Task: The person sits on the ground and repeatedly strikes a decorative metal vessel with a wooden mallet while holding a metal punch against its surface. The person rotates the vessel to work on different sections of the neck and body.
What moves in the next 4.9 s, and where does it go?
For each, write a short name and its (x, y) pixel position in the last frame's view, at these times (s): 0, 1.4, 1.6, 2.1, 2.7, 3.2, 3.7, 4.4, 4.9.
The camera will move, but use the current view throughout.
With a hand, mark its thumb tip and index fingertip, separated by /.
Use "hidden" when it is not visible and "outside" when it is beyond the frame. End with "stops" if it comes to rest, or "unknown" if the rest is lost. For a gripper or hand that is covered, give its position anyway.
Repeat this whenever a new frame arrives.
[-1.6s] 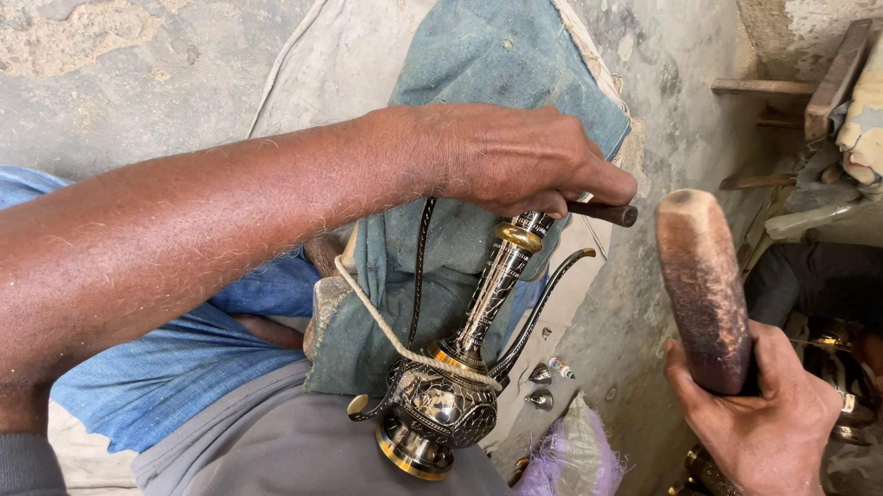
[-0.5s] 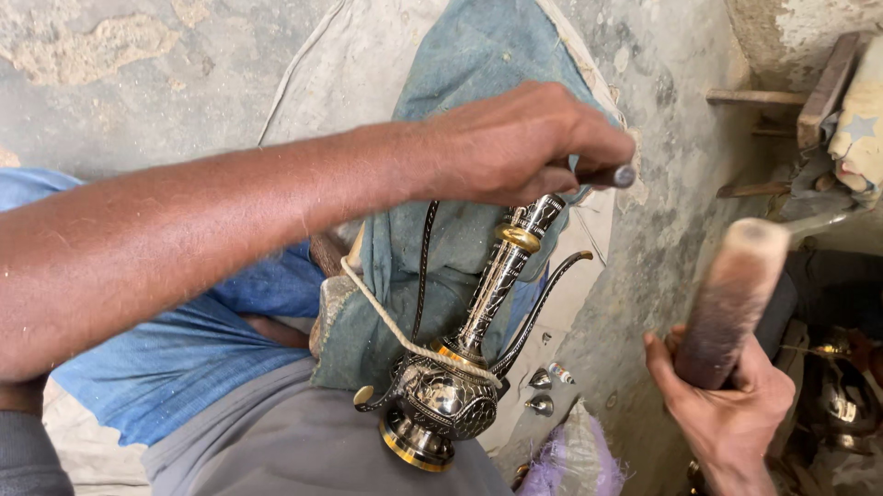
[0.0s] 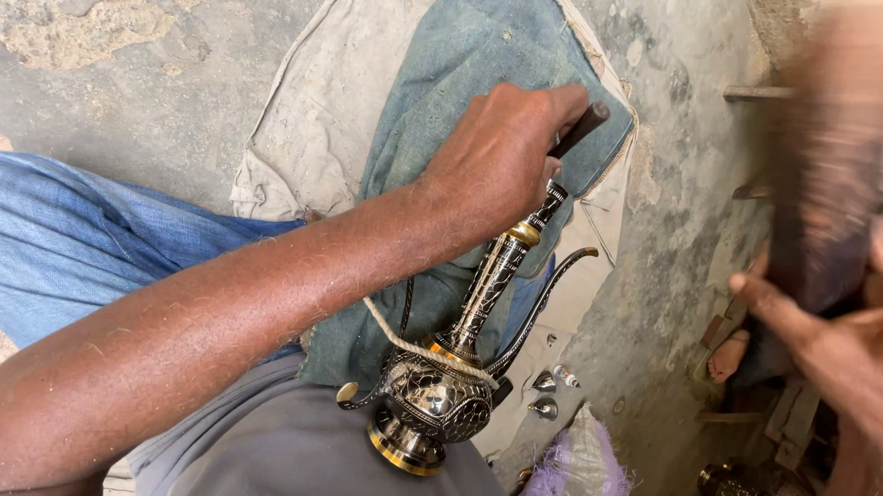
dark metal punch: (577, 131) (541, 108) (543, 108) (545, 105) (480, 228) (411, 196) (569, 197) (622, 162) (417, 166)
flat wooden mallet stick: (825, 193) (836, 26) (809, 26) (769, 63) (610, 308) (587, 325) (599, 328) (579, 312) (586, 362)
engraved metal ewer with long spout: (462, 342) (462, 342) (462, 342) (462, 342) (462, 342) (433, 342) (423, 329) (423, 329) (414, 333)
left hand: (563, 162)/(564, 132) (539, 148)/(508, 129) (539, 146)/(511, 130) (555, 140)/(522, 125) (501, 257)/(500, 232) (427, 222)/(421, 202) (555, 236)/(557, 224) (599, 187)/(616, 173) (418, 194)/(420, 187)
right hand: (731, 283)/(769, 231) (782, 112)/(787, 64) (779, 109)/(787, 63) (775, 133)/(796, 91) (565, 341)/(574, 327) (527, 363)/(546, 349) (545, 364)/(562, 342) (529, 346)/(545, 325) (503, 408)/(529, 384)

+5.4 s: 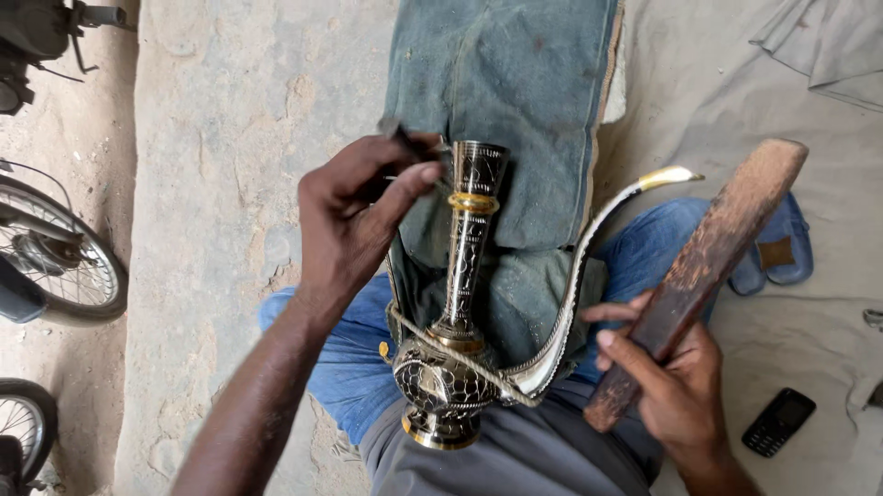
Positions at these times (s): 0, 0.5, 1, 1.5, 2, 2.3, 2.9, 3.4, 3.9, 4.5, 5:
dark metal punch: (417, 150) (575, 143) (587, 165) (568, 167) (556, 129) (542, 114) (520, 99) (475, 94) (495, 106) (527, 113) (516, 78)
flat wooden mallet stick: (697, 280) (680, 257) (631, 275) (625, 268) (645, 219) (641, 179) (725, 124) (769, 228) (701, 78) (650, 131) (733, 91)
left hand: (427, 177)/(428, 163) (544, 136)/(586, 125) (562, 130)/(583, 150) (553, 132)/(565, 157) (524, 136)/(580, 109) (508, 145)/(556, 79) (493, 128)/(512, 88) (487, 127)/(466, 101) (499, 135)/(501, 85) (508, 147)/(526, 98) (506, 103)/(526, 58)
right hand: (613, 340)/(636, 303) (619, 315)/(648, 282) (588, 331)/(607, 298) (591, 329)/(603, 303) (622, 284)/(633, 257) (646, 260)/(663, 238) (679, 205)/(689, 199) (713, 179)/(728, 173) (715, 151)/(707, 97) (703, 182)/(695, 143) (688, 164)/(708, 130)

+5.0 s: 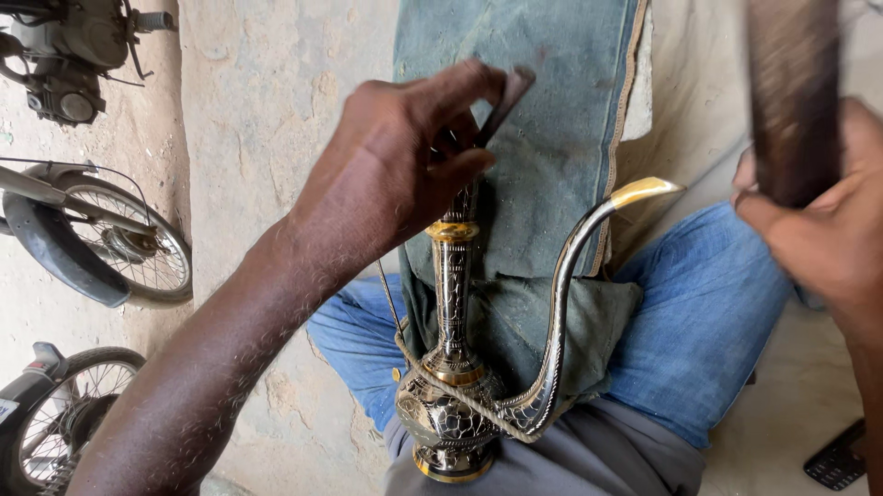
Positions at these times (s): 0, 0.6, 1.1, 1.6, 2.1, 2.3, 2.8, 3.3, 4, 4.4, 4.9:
dark metal punch: (498, 114) (500, 124) (445, 113) (475, 118) (497, 117) (500, 118) (506, 126) (523, 127) (543, 169) (455, 133) (420, 137)
flat wooden mallet stick: (795, 96) (753, 69) (833, 51) (809, 47) (838, 104) (835, 94) (683, 114) (785, 155) (737, 273) (804, 327) (749, 80)
left hand: (490, 141)/(507, 93) (479, 166)/(505, 98) (461, 152)/(441, 101) (478, 160)/(478, 98) (490, 159)/(498, 94) (491, 160)/(502, 98) (499, 158)/(509, 109) (508, 151)/(537, 116) (503, 185)/(523, 169) (451, 176)/(445, 128) (434, 182)/(413, 108)
right hand: (731, 185)/(758, 146) (722, 155)/(732, 86) (764, 115)/(766, 90) (758, 135)/(734, 66) (755, 160)/(779, 127) (750, 158)/(794, 92) (758, 195)/(741, 151) (702, 229)/(728, 204) (669, 341)/(686, 305) (710, 346)/(743, 316) (800, 185)/(790, 109)

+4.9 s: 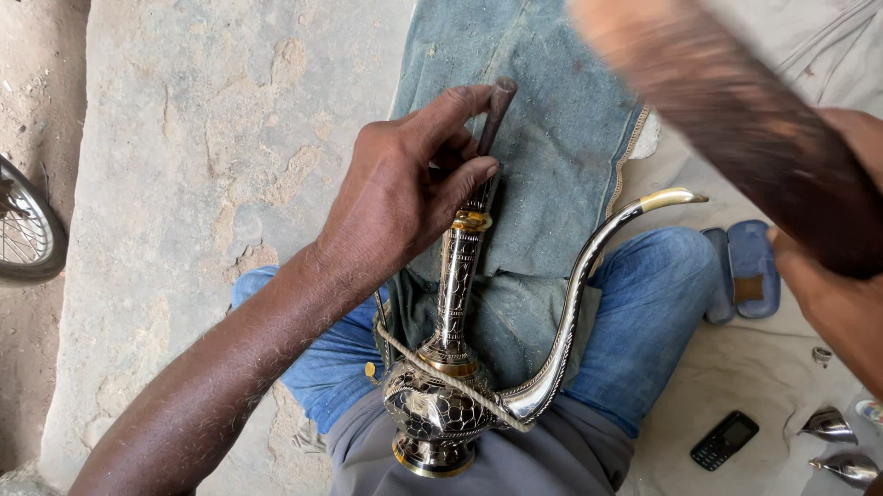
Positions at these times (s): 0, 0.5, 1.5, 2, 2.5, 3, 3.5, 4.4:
dark metal punch: (491, 124) (468, 135) (472, 161) (474, 175) (439, 160) (468, 154) (481, 130) (570, 174)
flat wooden mallet stick: (745, 131) (656, 83) (504, 207) (699, 147) (647, 160) (618, 115) (821, 97) (665, 194)
left hand: (491, 169)/(495, 94) (486, 172)/(468, 109) (468, 210)/(445, 202) (501, 184)/(484, 153) (482, 173)/(445, 167) (496, 175)/(472, 167) (507, 167)/(494, 141) (542, 186)/(608, 148)
right hand: (770, 218)/(773, 158) (718, 133)/(709, 75) (714, 262)/(658, 154) (792, 246)/(793, 210) (773, 234)/(790, 144) (741, 198)/(756, 82) (772, 192)/(797, 130) (654, 263)/(668, 233)

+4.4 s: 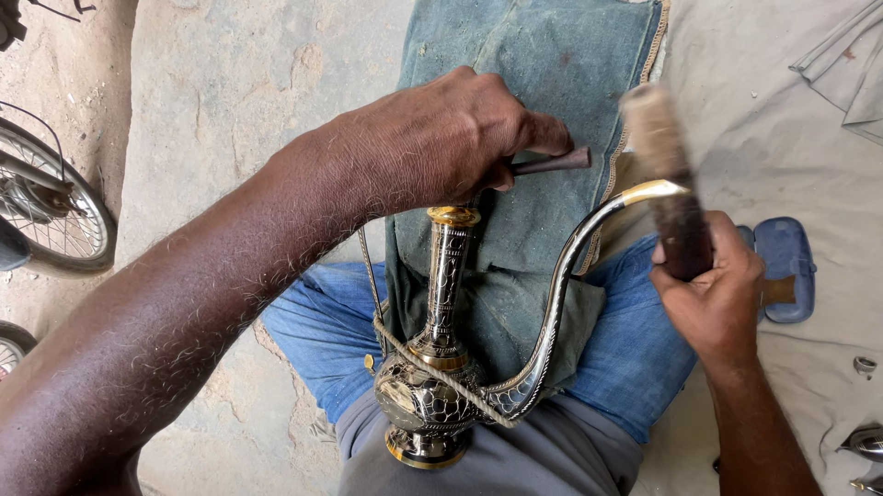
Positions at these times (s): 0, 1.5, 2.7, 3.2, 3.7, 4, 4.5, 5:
dark metal punch: (546, 164) (504, 125) (514, 170) (527, 205) (551, 163) (546, 186) (538, 179) (521, 145)
flat wooden mallet stick: (668, 186) (709, 72) (647, 290) (677, 337) (691, 342) (663, 342) (650, 332) (682, 250)
left hand: (518, 177)/(585, 136) (484, 169)/(487, 120) (491, 177)/(551, 140) (514, 159)/(545, 191) (513, 166)/(583, 136) (536, 154)/(577, 175) (522, 133)/(564, 154) (475, 115)/(535, 103)
right hand: (657, 259)/(671, 227) (734, 162)/(720, 105) (628, 375)/(652, 334) (587, 402)/(622, 372) (609, 408)/(651, 372) (592, 408)/(641, 360) (602, 403)/(642, 357) (630, 356)/(687, 269)

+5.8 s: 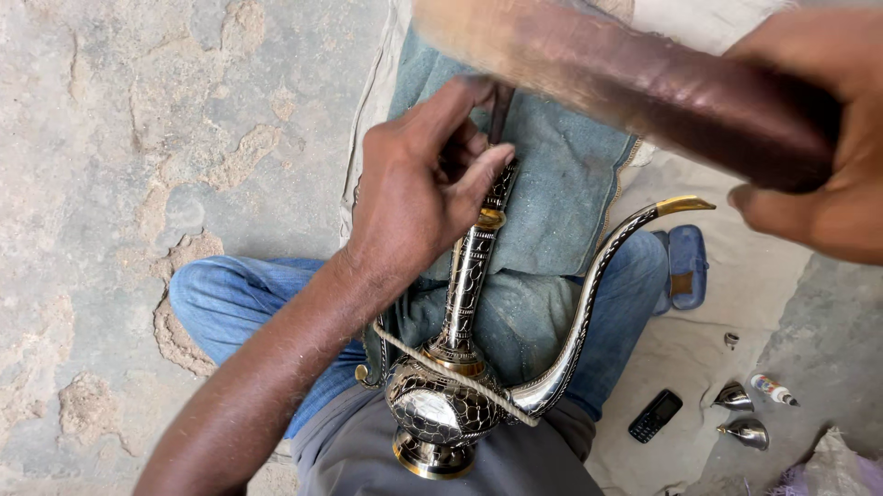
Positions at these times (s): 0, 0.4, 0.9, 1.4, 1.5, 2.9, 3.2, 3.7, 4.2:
dark metal punch: (498, 117) (483, 111) (568, 141) (577, 183) (574, 198) (524, 101) (484, 98) (269, 235) (242, 300)
flat wooden mallet stick: (642, 85) (745, 69) (767, 236) (696, 297) (726, 318) (874, 115) outside (783, 262) (612, 366)
left hand: (511, 157)/(496, 88) (509, 149)/(486, 79) (537, 169)/(598, 110) (538, 165)/(594, 160) (545, 187)/(606, 181) (517, 149)/(522, 78) (499, 143)/(484, 83) (295, 253)/(270, 221) (277, 314)/(257, 291)
right hand: (706, 163)/(731, 87) (744, 175)/(781, 120) (668, 324)/(707, 266) (612, 347)/(652, 319) (608, 346)/(649, 324) (755, 156)/(761, 150) (766, 122)/(783, 60) (706, 322)/(731, 307) (580, 386)/(591, 366)

